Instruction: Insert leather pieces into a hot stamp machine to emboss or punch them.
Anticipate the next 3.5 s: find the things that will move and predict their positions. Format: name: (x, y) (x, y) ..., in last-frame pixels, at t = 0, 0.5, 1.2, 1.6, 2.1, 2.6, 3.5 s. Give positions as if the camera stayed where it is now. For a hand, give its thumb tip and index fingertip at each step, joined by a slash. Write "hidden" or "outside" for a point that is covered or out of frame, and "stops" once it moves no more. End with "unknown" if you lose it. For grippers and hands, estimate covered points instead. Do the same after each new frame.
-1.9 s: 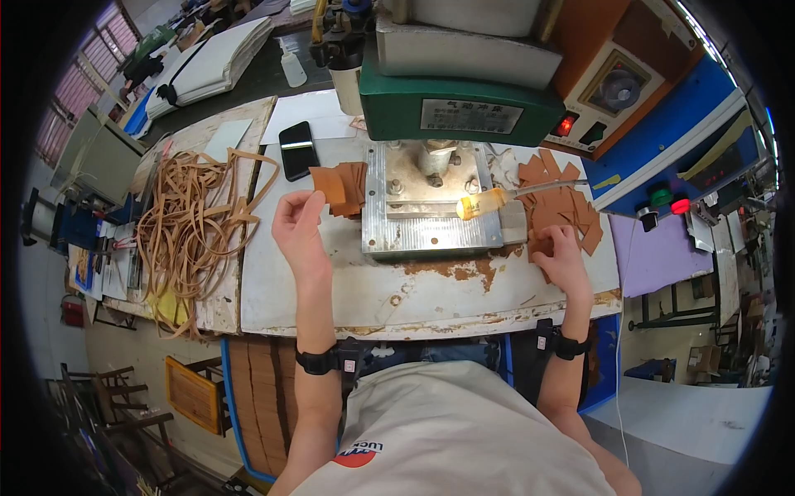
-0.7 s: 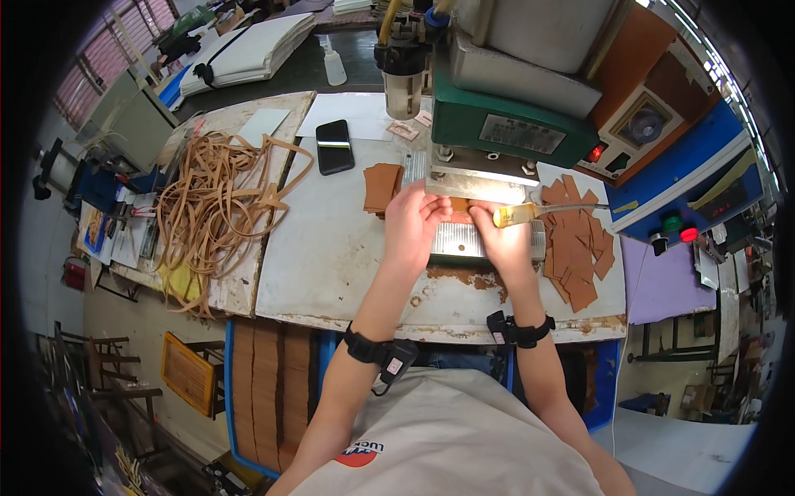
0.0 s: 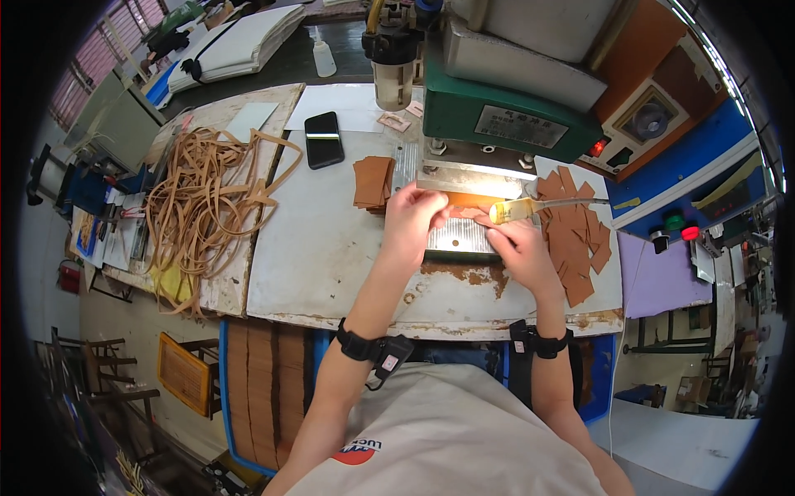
brown rectangular leather piece: (465, 201) (365, 232) (357, 165) (371, 178) stops
brown rectangular leather piece: (471, 212) (452, 213) hidden hidden (454, 200) (441, 226) (352, 154)
brown rectangular leather piece: hidden (552, 262) (580, 245) (579, 256) (471, 212) (464, 202) (464, 202)
left hand: (438, 189)/(446, 185) (334, 236)/(334, 227) (332, 175)/(329, 175) (353, 190)/(352, 192) (432, 192)/(438, 186) (418, 231)/(417, 219) (343, 168)/(335, 177)
right hand: (497, 232)/(493, 218) (558, 251)/(556, 242) (573, 269)/(571, 256) (588, 247)/(588, 239) (482, 209)/(484, 204) (535, 227)/(532, 218) (576, 240)/(581, 235)

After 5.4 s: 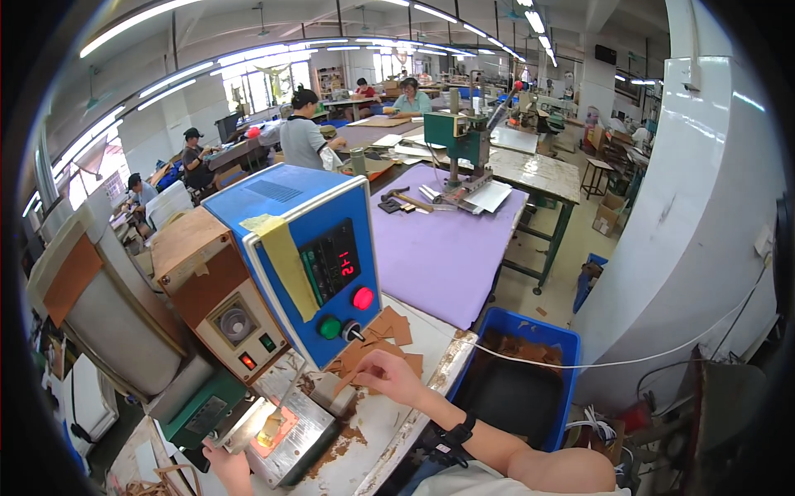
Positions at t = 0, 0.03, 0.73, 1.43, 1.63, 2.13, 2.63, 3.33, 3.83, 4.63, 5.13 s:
brown rectangular leather piece: (272, 428) (272, 428) (272, 428) (272, 428) (272, 428) (269, 434) (298, 424) outside (227, 460) (234, 454) (234, 454)
brown rectangular leather piece: (345, 381) (346, 379) (351, 386) (367, 386) (374, 373) (281, 427) hidden hidden hidden (271, 430) (275, 425)
brown rectangular leather piece: hidden hidden hidden hidden hidden hidden hidden (375, 370) (372, 372) (341, 368) (288, 417)
left hand: (234, 437)/(209, 431) (234, 436)/(211, 429) (236, 455)/(213, 428) outside outside (264, 443)/(260, 434) (280, 437)/(279, 426) outside (230, 475)/(224, 470) (258, 485)/(255, 483) (249, 423)/(250, 417)
right hand: (362, 376)/(362, 369) (361, 376)/(361, 369) (364, 384)/(364, 378) (380, 384)/(383, 382) (387, 367)/(388, 365) (285, 410)/(289, 404) (308, 419)/(299, 412) (379, 376)/(380, 366) (384, 377)/(380, 366) (361, 361)/(358, 355) (292, 417)/(288, 410)

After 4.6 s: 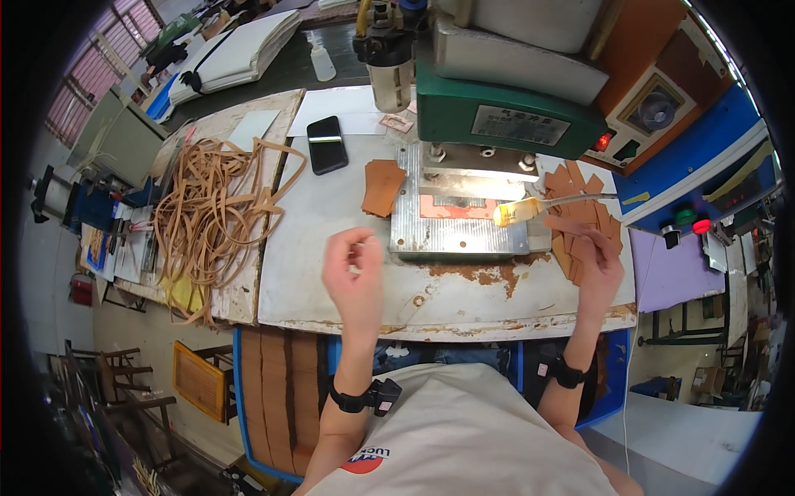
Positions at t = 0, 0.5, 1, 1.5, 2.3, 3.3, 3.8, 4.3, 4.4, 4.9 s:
stack of brown leather pieces: (383, 190) (383, 190) (383, 190) (383, 190) (392, 186) (392, 191) (373, 198) (343, 197) (338, 201) (343, 184)
brown rectangular leather piece: (457, 203) (460, 202) (380, 274) (375, 186) hidden hidden hidden hidden hidden hidden
brown rectangular leather piece: (565, 224) (476, 208) (459, 202) stops
left hand: (375, 236)/(372, 231) (437, 176)/(444, 172) (367, 262)/(375, 242) (363, 171)/(353, 159) (392, 158)/(397, 183) (397, 170)/(389, 181) (361, 163)/(369, 169) (324, 157)/(337, 171) (316, 159)/(330, 176) (312, 150)/(352, 160)
right hand: (583, 239)/(584, 232) (478, 211)/(480, 202) (545, 233)/(542, 224) (537, 284)/(533, 276) (538, 279)/(535, 274) (515, 302)/(513, 293) (514, 300)/(516, 293) (508, 306)/(511, 298) (506, 304)/(509, 297) (499, 301)/(502, 293)

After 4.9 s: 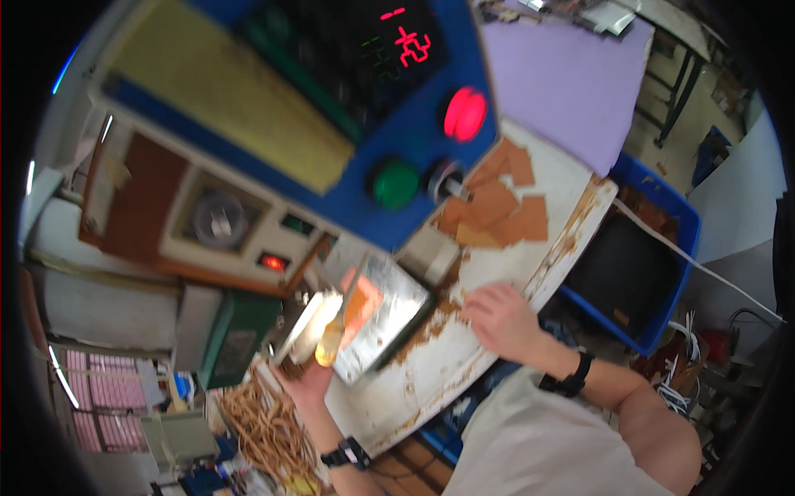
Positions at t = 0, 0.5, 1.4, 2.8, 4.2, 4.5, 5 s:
stack of brown leather pieces: (296, 366) (301, 361) (313, 369) hidden (339, 412) (346, 413) (336, 411)
left hand: (269, 355)/(299, 327) (279, 358)/(297, 327) (295, 380)/(305, 346) (304, 449)/(304, 412) (378, 414)/(322, 399) (384, 411)/(326, 400) (371, 410)/(319, 389)
right hand: (475, 324)/(469, 318) (478, 319)/(472, 314) (462, 240)/(454, 235) (430, 245)/(422, 222) (454, 216)/(442, 195) (456, 216)/(451, 196) (459, 217)/(452, 205)

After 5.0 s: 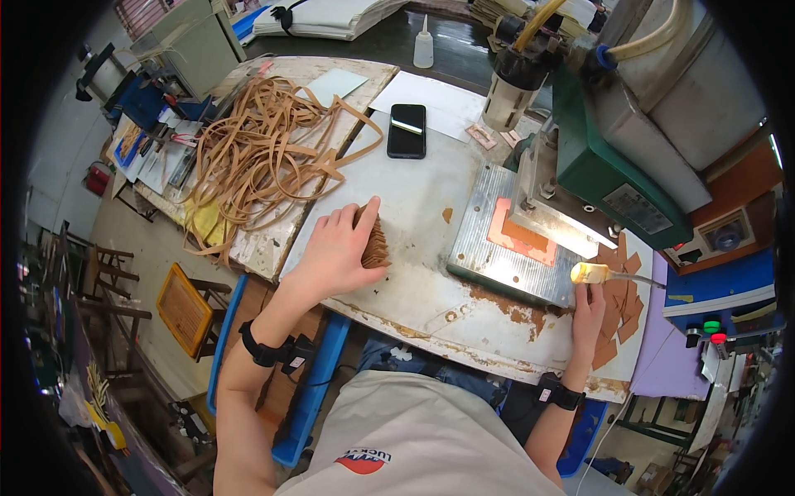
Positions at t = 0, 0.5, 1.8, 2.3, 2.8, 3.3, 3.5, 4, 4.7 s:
stack of brown leather pieces: (371, 239) (378, 248) (368, 251) (367, 257) (354, 234) (366, 263) (370, 270) (354, 275) (340, 252)
left hand: (379, 274)/(375, 203) (392, 282)/(382, 212) (390, 274)/(374, 214) (385, 283)/(358, 219) (371, 271)/(338, 196) (386, 282)/(347, 214) (387, 290)/(362, 225) (369, 291)/(343, 222) (354, 289)/(336, 221)

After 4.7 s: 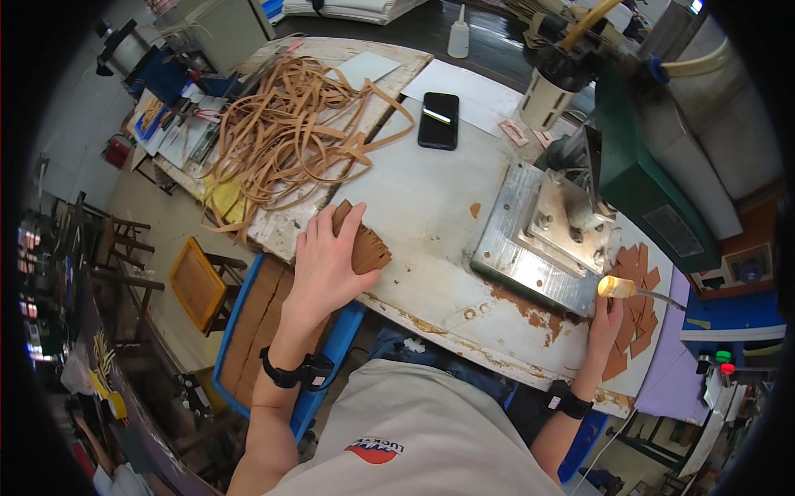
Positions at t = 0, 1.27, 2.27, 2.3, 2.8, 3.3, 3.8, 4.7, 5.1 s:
stack of brown leather pieces: (361, 241) (392, 244) (399, 256) (397, 253) (392, 239) (394, 251) (391, 260) (380, 237) (378, 248)
left hand: (372, 279)/(360, 208) (404, 263)/(390, 195) (397, 287)/(404, 225) (395, 286)/(403, 222) (395, 270)/(397, 213) (404, 278)/(399, 222) (401, 285)/(395, 234) (396, 260)/(362, 189) (398, 265)/(361, 201)

